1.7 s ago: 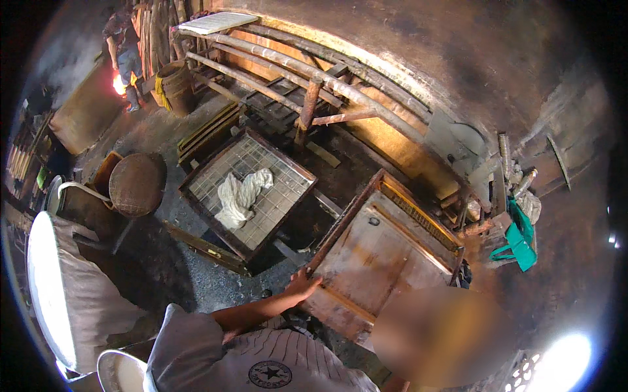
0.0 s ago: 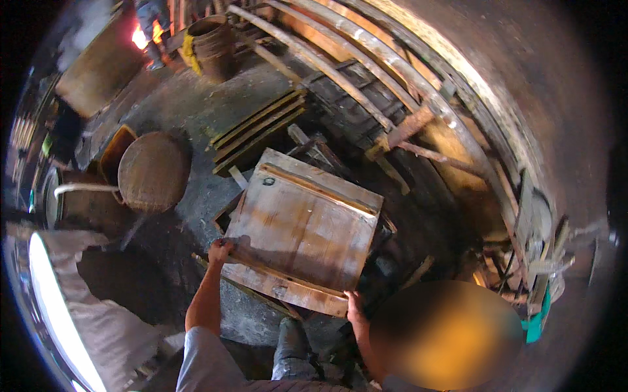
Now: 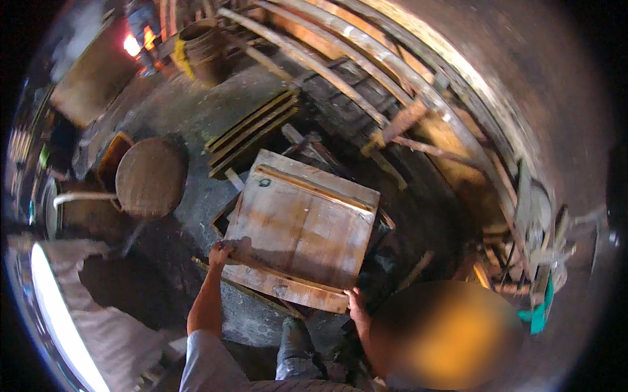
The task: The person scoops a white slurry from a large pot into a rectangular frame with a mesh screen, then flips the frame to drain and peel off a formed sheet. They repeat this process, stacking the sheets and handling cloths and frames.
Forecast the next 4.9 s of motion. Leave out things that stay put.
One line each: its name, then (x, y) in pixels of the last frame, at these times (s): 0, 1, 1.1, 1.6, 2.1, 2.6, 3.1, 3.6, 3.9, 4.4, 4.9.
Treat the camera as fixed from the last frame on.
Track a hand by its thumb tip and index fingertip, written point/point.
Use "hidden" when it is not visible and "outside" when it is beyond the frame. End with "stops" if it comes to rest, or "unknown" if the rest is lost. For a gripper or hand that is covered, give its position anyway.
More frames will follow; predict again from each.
pale wooden lid with two battens: (297, 232) outside outside outside outside outside outside outside outside hidden hidden
woven bamboo mat: (490, 306) (490, 306) (490, 306) (490, 306) (490, 306) (490, 306) (490, 306) (495, 321) (478, 290) (319, 227) (316, 233)
yellow cloth: hidden (463, 349) (458, 347) (426, 331) (461, 356) (467, 362) (482, 380) (451, 391) (451, 391) (451, 391) (468, 367)
left hand: (237, 245)/(230, 240) (414, 367)/(424, 359) (413, 366)/(421, 359) (351, 342)/(355, 336) (418, 343)/(429, 335) (363, 320)/(360, 314) (417, 336)/(418, 321) (529, 362)/(529, 354) (495, 376)/(495, 370) (267, 276)/(267, 254) (411, 350)/(425, 341)
right hand: (352, 289)/(353, 289) (445, 330)/(459, 326) (442, 331)/(453, 327) (474, 324)/(478, 318) (441, 357)/(460, 333) (444, 354)/(451, 348) outside outside/(466, 386) (476, 384)/(491, 372) (369, 346)/(365, 343) (447, 373)/(454, 365)

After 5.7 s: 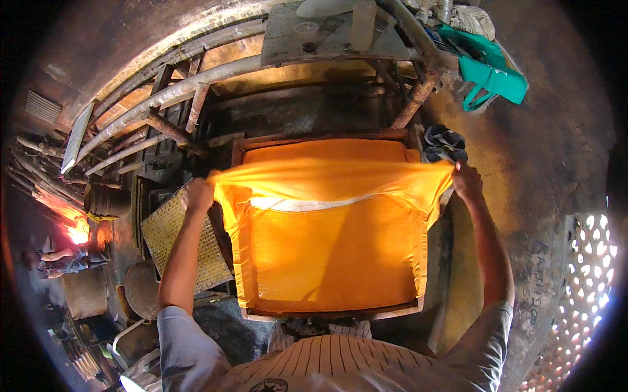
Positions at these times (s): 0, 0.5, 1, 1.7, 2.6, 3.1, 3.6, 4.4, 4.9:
yellow cloth: (332, 225) (333, 211) (332, 233) (314, 332) (329, 316) (326, 317) (222, 237) (312, 139) (312, 139)
left hand: (211, 180)/(205, 184) (166, 105)/(179, 96) (245, 216)/(242, 198) (289, 283)/(286, 264) (244, 311)/(245, 311) (230, 249)/(237, 251) (176, 238)/(186, 229) (228, 303)/(223, 296) (236, 313)/(238, 311)
right hand: (456, 166)/(460, 165) (451, 72)/(454, 59) (410, 190)/(405, 179) (431, 354)/(436, 350) (419, 274)/(418, 271) (450, 213)/(447, 214) (433, 264)/(437, 265) (383, 361)/(386, 358) (371, 379)/(372, 377)

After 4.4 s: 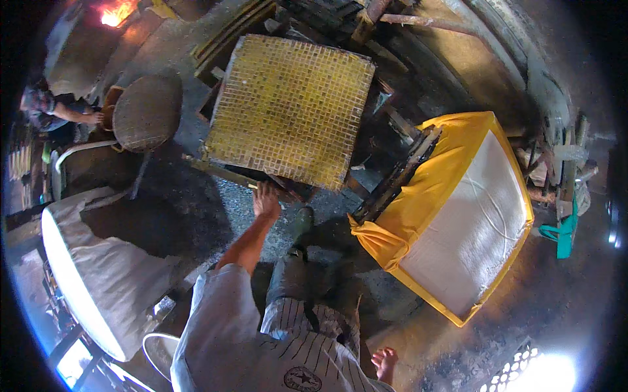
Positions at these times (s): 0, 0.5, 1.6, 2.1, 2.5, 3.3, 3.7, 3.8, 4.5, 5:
yellow cloth: (427, 191) (427, 191) (427, 191) (427, 191) (427, 191) (427, 191) (435, 169) (424, 182) (432, 166) (459, 201)
dark board with yellow battens: (231, 174) (235, 189) (434, 281) (459, 229) (458, 219) (450, 217) (455, 230) stops
left hand: (277, 201)/(275, 188) (266, 216)/(268, 214) (386, 263)/(374, 261) (428, 203)/(416, 206) (458, 202)/(461, 179) (460, 213)/(465, 191) (412, 205)/(408, 195) (388, 215)/(384, 210) (378, 263)/(373, 246) (434, 256)/(433, 246)
right hand: (384, 350)/(385, 349) (368, 362)/(368, 361) (445, 348)/(437, 345) (482, 298)/(475, 304) (492, 268)/(502, 262) (487, 262)/(499, 257) (483, 151)/(486, 136) (464, 131)/(463, 119) (500, 83)/(500, 91) (511, 222)/(525, 221)

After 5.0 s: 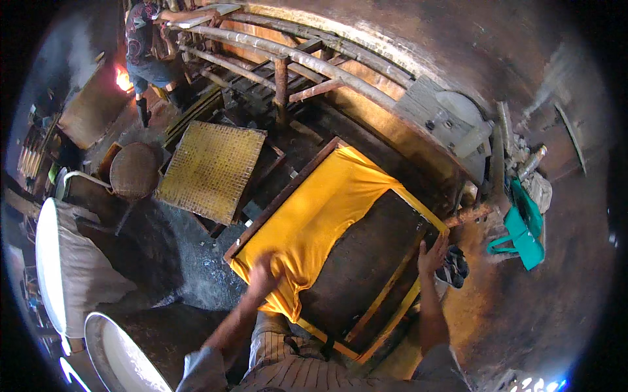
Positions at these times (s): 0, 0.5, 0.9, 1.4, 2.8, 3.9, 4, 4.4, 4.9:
yellow cloth: (314, 220) (306, 226) (341, 260) (331, 260) (278, 285) (239, 303) (246, 303) hidden hidden
square wooden mold with grid bottom: (339, 250) (345, 249) (368, 279) (361, 286) (335, 241) (321, 252) (321, 252) (329, 250) (326, 247)
dark board with yellow battens: (368, 269) (368, 269) (389, 293) (385, 301) hidden hidden hidden hidden hidden
left hand: (283, 266)/(276, 253) (273, 225)/(256, 227) (307, 260)/(293, 255) (393, 353)/(401, 327) (267, 299)/(283, 302) (189, 260)/(196, 252) (193, 258)/(200, 250) (264, 222)/(259, 223) (256, 213)/(259, 216)
right hand: (424, 244)/(444, 238) (376, 333)/(381, 325) (394, 356)/(396, 351) (387, 361)/(388, 355) (278, 350)/(277, 337) (283, 349)/(284, 347) (283, 348)/(285, 346) (383, 354)/(384, 354) (396, 316)/(395, 316)

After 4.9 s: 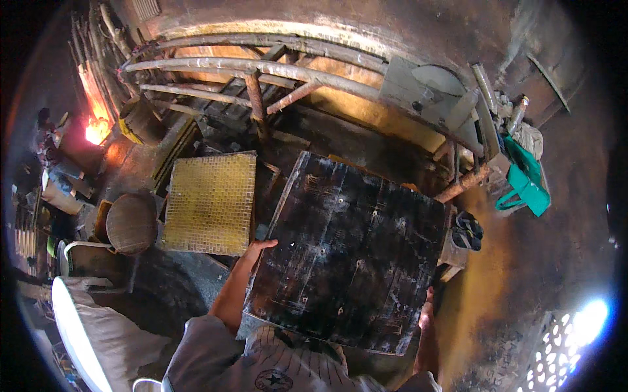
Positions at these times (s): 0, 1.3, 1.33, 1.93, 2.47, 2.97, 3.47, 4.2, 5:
yellow cloth: hidden hidden hidden (299, 254) (299, 254) (299, 254) (299, 254) (315, 256) (285, 248)
square wooden mold with grid bottom: (348, 253) (234, 228) (225, 226) (155, 199) (216, 196) (206, 197) (203, 199) (207, 196) (207, 196)
left hand: (273, 241)/(275, 242) (214, 223)/(226, 227) (206, 228)/(220, 230) (147, 235)/(136, 226) (175, 234)/(169, 234) (224, 259)/(211, 255) (223, 267)/(212, 264) (278, 276)/(279, 267) (239, 292)/(236, 290)
right hand: (427, 296)/(427, 296) (160, 162)/(182, 150) (152, 157)/(171, 147) (153, 176)/(163, 165) (251, 275)/(259, 264) (312, 306)/(317, 296) (292, 230)/(293, 219) (291, 197)/(296, 195) (321, 113)/(322, 112)

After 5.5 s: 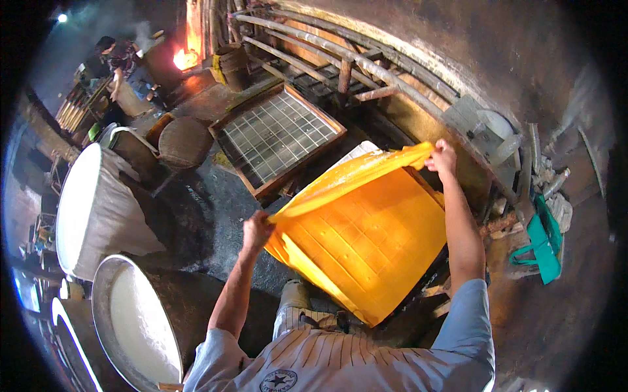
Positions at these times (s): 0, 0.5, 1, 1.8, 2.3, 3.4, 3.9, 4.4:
yellow cloth: (358, 235) (388, 239) (444, 291) (478, 319) (428, 286) (435, 259) stops
left hand: (273, 224)/(268, 217) (337, 299)/(337, 290) (429, 375)/(431, 362) (460, 388)/(457, 377) (311, 322)/(310, 312) (318, 235)/(320, 216) (247, 207)/(250, 199) (317, 250)/(329, 238)
right hand: (435, 150)/(436, 149) (493, 202)/(487, 191) (557, 270)/(553, 254) (573, 299)/(572, 288) (418, 298)/(424, 290) (332, 245)/(339, 226) (323, 251)/(331, 235) (322, 307)/(337, 304)

